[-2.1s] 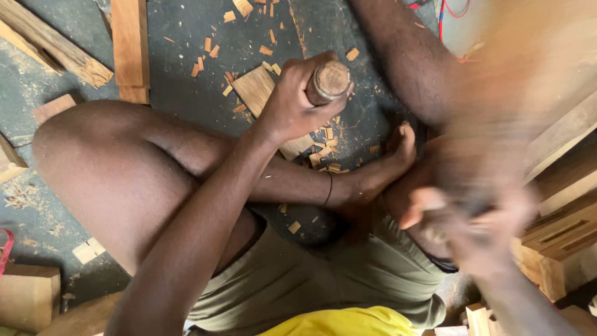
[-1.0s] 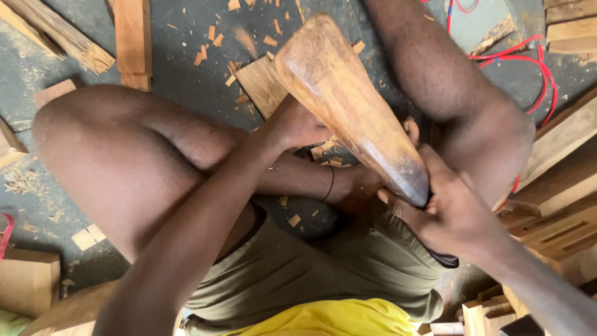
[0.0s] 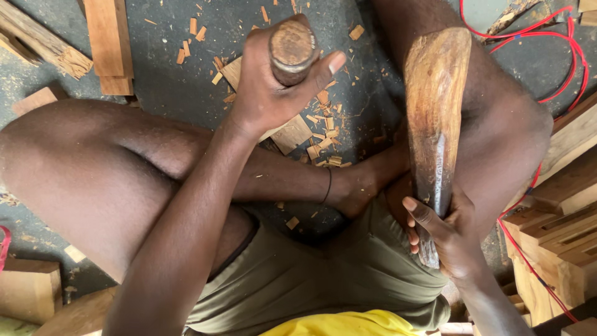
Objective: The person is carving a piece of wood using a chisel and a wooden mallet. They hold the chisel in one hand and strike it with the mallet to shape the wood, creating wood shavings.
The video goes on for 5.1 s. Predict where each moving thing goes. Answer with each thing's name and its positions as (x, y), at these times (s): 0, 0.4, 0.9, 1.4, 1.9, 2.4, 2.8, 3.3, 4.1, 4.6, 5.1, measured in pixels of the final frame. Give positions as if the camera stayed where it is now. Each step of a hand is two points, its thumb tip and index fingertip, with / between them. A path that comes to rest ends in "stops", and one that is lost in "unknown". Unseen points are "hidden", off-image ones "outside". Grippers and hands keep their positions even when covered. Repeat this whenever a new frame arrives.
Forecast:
wooden mallet: (435, 135) (536, 156) (398, 94) (380, 94) (423, 97) (402, 102) (405, 129) (375, 131) (348, 112) (331, 124) (348, 87)
wooden-handled chisel: (291, 67) (294, 62) (304, 78) (301, 83) (308, 90) (271, 72) (176, 27) (207, 28) (258, 70) (267, 105) (257, 78)
left hand: (339, 61)/(310, 72) (341, 65)/(322, 67) (335, 84)/(331, 67) (330, 95)/(327, 78) (332, 103)/(328, 78) (310, 67)/(297, 67) outside/(201, 6) (132, 24)/(164, 59) (206, 65)/(222, 93) (226, 101)/(228, 116) (310, 76)/(284, 73)
right hand: (408, 201)/(415, 186) (451, 207)/(450, 202) (401, 207)/(420, 160) (390, 198)/(410, 140) (403, 191)/(427, 154) (397, 200)/(405, 165) (393, 190)/(401, 168) (368, 186)/(380, 170) (352, 168)/(378, 132) (347, 184)/(374, 147) (356, 151)/(366, 123)

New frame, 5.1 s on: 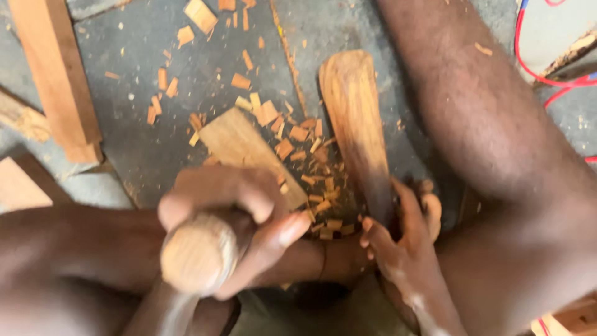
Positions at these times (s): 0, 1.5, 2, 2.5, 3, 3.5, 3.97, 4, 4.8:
wooden mallet: (360, 135) outside (374, 311) (362, 252) (351, 277) (338, 257) (378, 135) (371, 127) (348, 108)
wooden-handled chisel: (219, 238) (288, 215) (284, 194) (289, 190) (286, 208) (288, 196) (192, 215) (191, 218) (222, 207)
left hand: (300, 219)/(261, 222) (341, 216)/(311, 211) (325, 204)/(312, 180) (333, 198)/(329, 176) (334, 215)/(329, 185) (326, 200)/(325, 175) (265, 187)/(230, 202) (269, 191)/(233, 206) (283, 191)/(239, 199)
right hand: (365, 222)/(380, 182) outside outside outside/(456, 325) outside outside/(429, 319) (348, 197)/(371, 174) (343, 191)/(364, 169) (330, 179)/(354, 149)

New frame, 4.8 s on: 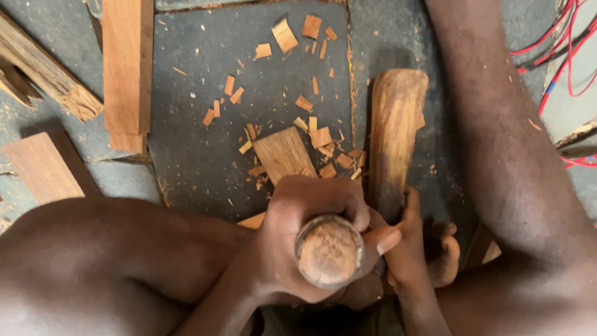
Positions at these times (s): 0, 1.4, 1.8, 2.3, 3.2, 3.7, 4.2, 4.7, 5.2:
wooden mallet: (392, 145) outside outside (433, 182) (392, 114) stops
wooden-handled chisel: (326, 245) (351, 239) (349, 218) (251, 192) (236, 190) outside (192, 276) (151, 203) (253, 207)
left hand: (393, 240)/(345, 240) (380, 255)/(370, 241) (362, 238)/(377, 199) (312, 165)/(282, 175) (261, 197)/(227, 222) (283, 279)/(233, 322) (269, 145)/(203, 137) (275, 94)/(233, 86) (330, 147)/(292, 178)
right hand: (364, 207)/(386, 180) outside outside (392, 255)/(428, 215) (316, 210)/(319, 178) (322, 167)/(318, 168) (392, 168)/(395, 153) (354, 164)/(347, 163) (388, 161)/(368, 148)

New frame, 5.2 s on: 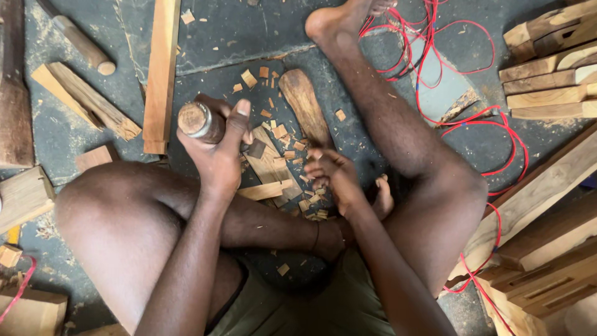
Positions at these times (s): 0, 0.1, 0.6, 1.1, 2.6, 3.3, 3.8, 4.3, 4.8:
wooden mallet: (306, 112) (306, 112) (306, 112) (306, 112) (306, 112) (306, 112) (306, 112) (306, 112) (311, 129)
wooden-handled chisel: (216, 131) (219, 127) (259, 119) (310, 133) (322, 145) (266, 138) (270, 146) (255, 123) (264, 122)
left hand: (244, 104)/(231, 117) (242, 103)/(227, 113) (264, 112)/(260, 102) (60, 206)/(29, 191) (112, 246)/(82, 230) (304, 142)/(289, 140) (306, 146)/(289, 142) (285, 118)/(274, 122) (285, 134)/(269, 109)
right hand: (317, 154)/(309, 153) (341, 142)/(318, 136) (292, 187)/(303, 130) (308, 165)/(308, 135) (319, 146)/(307, 137) (298, 181)/(295, 169) (297, 179)/(292, 166) (322, 160)/(325, 141) (320, 173)/(332, 150)

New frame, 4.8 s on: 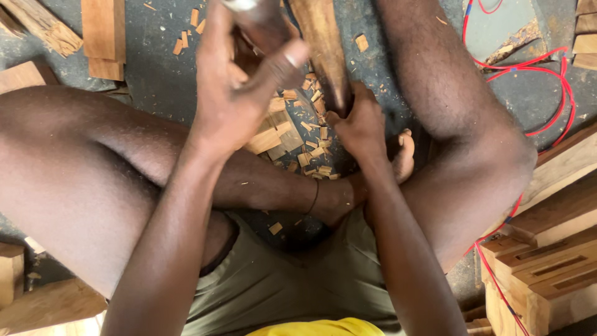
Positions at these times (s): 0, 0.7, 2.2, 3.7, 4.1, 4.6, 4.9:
wooden mallet: (326, 56) (495, 160) (343, 157) (394, 144) (344, 132) (390, 137) (356, 80)
wooden-handled chisel: (266, 33) (282, 84) (296, 134) (308, 104) (311, 138) (221, 46) (182, 48)
left hand: (298, 55)/(274, 11) (330, 80)/(303, 90) (331, 138)/(325, 95) (335, 121)/(334, 100) (338, 146)/(340, 127) (267, 24)/(243, 34) (233, 30)/(205, 25)
right hand: (331, 117)/(349, 88) (422, 169)/(438, 130) (369, 243)/(407, 181) (378, 224)/(425, 172) (367, 230)/(398, 170) (371, 172)/(390, 153) (347, 124)/(376, 80)

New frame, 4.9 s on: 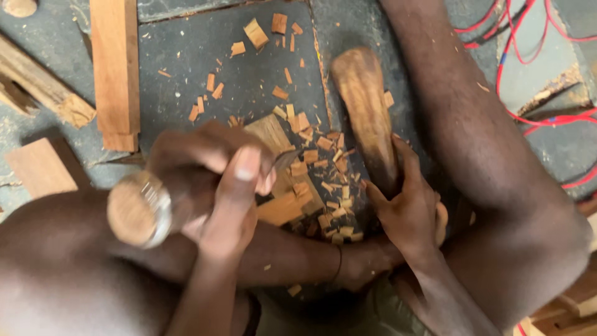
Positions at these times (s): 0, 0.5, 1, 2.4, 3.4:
wooden mallet: (370, 126) (354, 108) stops
wooden-handled chisel: (191, 191) (181, 156) (184, 162) (258, 174) (309, 186)
left hand: (248, 157)/(217, 158) (217, 144)/(200, 151) (218, 147)/(201, 152) (319, 176)/(292, 166) (361, 182)/(333, 178)
right hand: (366, 186)/(396, 140) (313, 197)/(285, 188) (310, 201)/(289, 188) (321, 190)/(307, 163) (323, 185)/(319, 175)

